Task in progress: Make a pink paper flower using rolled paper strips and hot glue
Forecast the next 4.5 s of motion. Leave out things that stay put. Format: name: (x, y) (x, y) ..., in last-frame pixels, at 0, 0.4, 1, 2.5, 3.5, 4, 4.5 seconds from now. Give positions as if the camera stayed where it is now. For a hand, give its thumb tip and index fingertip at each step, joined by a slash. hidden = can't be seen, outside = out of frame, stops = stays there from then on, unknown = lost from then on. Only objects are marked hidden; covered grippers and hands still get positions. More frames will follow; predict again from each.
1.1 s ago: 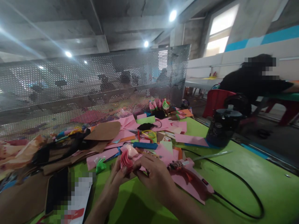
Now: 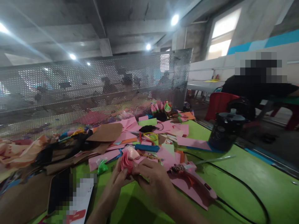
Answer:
pink rolled paper flower: (128, 160) (129, 161) (128, 160) (127, 162) (133, 165) stops
pink hot glue gun: (190, 174) (190, 174) (190, 174) (197, 167) (189, 166) (188, 168) (171, 181)
left hand: (127, 166)/(131, 156) (130, 168)/(134, 157) (129, 168)/(133, 160) (129, 169)/(130, 154) (134, 172)/(138, 161) (133, 171)/(139, 163) (133, 170)/(136, 158)
right hand: (137, 174)/(132, 178) (136, 175)/(130, 178) (137, 174)/(131, 178) (206, 181)/(200, 172) (194, 185)/(191, 173) (189, 182)/(187, 172) (167, 192)/(166, 193)

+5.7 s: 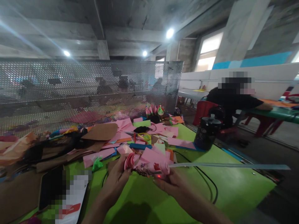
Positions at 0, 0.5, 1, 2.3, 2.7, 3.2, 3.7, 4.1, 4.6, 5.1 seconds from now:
pink hot glue gun: (156, 169) (156, 170) (155, 170) (172, 163) (174, 162) (177, 162) stops
right hand: (154, 179)/(156, 184) (154, 177)/(156, 184) (154, 178)/(153, 181) (174, 162)/(176, 167) (159, 163)/(157, 166) (132, 166)/(127, 167) (131, 164)/(127, 169) (131, 165)/(129, 170) (131, 168)/(132, 171) (133, 171)/(131, 166)

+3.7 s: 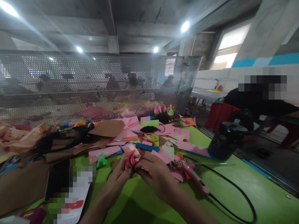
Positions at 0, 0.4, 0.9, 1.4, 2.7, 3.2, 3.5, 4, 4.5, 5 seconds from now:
left hand: (133, 166)/(136, 152) (132, 167)/(136, 155) (134, 169)/(138, 158) (133, 168)/(136, 156) (131, 167)/(133, 153) (137, 166)/(136, 153) (137, 166)/(138, 151) (136, 163)/(137, 153) (134, 165)/(137, 154) (133, 165)/(133, 152)
right hand: (137, 169)/(133, 173) (137, 170)/(135, 175) (137, 173)/(138, 176) (139, 176)/(137, 170) (141, 170)/(144, 173) (138, 176)/(135, 162) (139, 174)/(136, 164) (141, 174)/(139, 165) stops

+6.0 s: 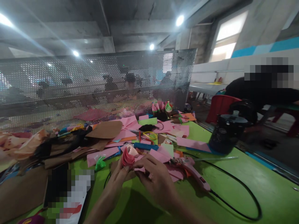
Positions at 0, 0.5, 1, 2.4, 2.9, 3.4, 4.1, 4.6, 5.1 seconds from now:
pink hot glue gun: (189, 167) (189, 167) (189, 167) (190, 167) (198, 159) (163, 171) (154, 171) (154, 169) (156, 170)
left hand: (130, 163)/(129, 149) (129, 162)/(131, 155) (127, 160)/(128, 148) unknown
right hand: (138, 171)/(132, 169) (138, 172)/(129, 167) (138, 172)/(129, 169) (197, 180)/(196, 174) (197, 173)/(194, 163) (164, 180)/(160, 186) (151, 180)/(158, 188) (152, 180)/(161, 186) (153, 179)/(165, 187)

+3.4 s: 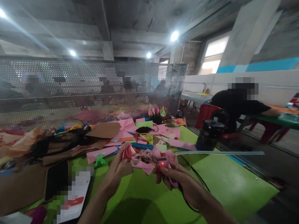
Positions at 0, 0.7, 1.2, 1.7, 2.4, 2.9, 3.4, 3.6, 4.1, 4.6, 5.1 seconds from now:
pink hot glue gun: (160, 161) (153, 161) (153, 160) (155, 159) (154, 159) (166, 158) (170, 160) stops
right hand: (160, 168)/(156, 174) (150, 169)/(155, 177) (151, 169)/(158, 175) (152, 168)/(161, 175) (152, 168)/(160, 174) (167, 160)/(168, 165) (158, 165)/(152, 165) (141, 169)/(131, 164) (136, 169)/(127, 163) (136, 168)/(128, 164) (139, 167)/(130, 160)

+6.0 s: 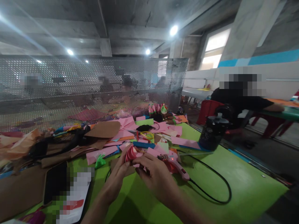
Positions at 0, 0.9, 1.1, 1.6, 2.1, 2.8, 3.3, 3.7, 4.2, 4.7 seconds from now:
pink rolled paper flower: (131, 154) (131, 154) (132, 154) (133, 156) (134, 156) (134, 155) (132, 156) (133, 155) (134, 154) (136, 157)
left hand: (129, 160)/(130, 144) (129, 160)/(131, 145) (130, 160)/(131, 145) (131, 162)/(132, 146) (131, 162)/(135, 147) (133, 162)/(134, 147) (136, 166)/(135, 151) (139, 167)/(140, 158) (137, 166)/(139, 160) (138, 172)/(140, 156)
right hand: (139, 167)/(130, 165) (140, 168)/(130, 162) (139, 168)/(130, 163) (138, 166)/(135, 166) (139, 166)/(135, 168) (144, 163)/(140, 164) (147, 164)/(143, 162) (147, 165)/(143, 164) (144, 166)/(143, 165) (141, 167)/(142, 165)

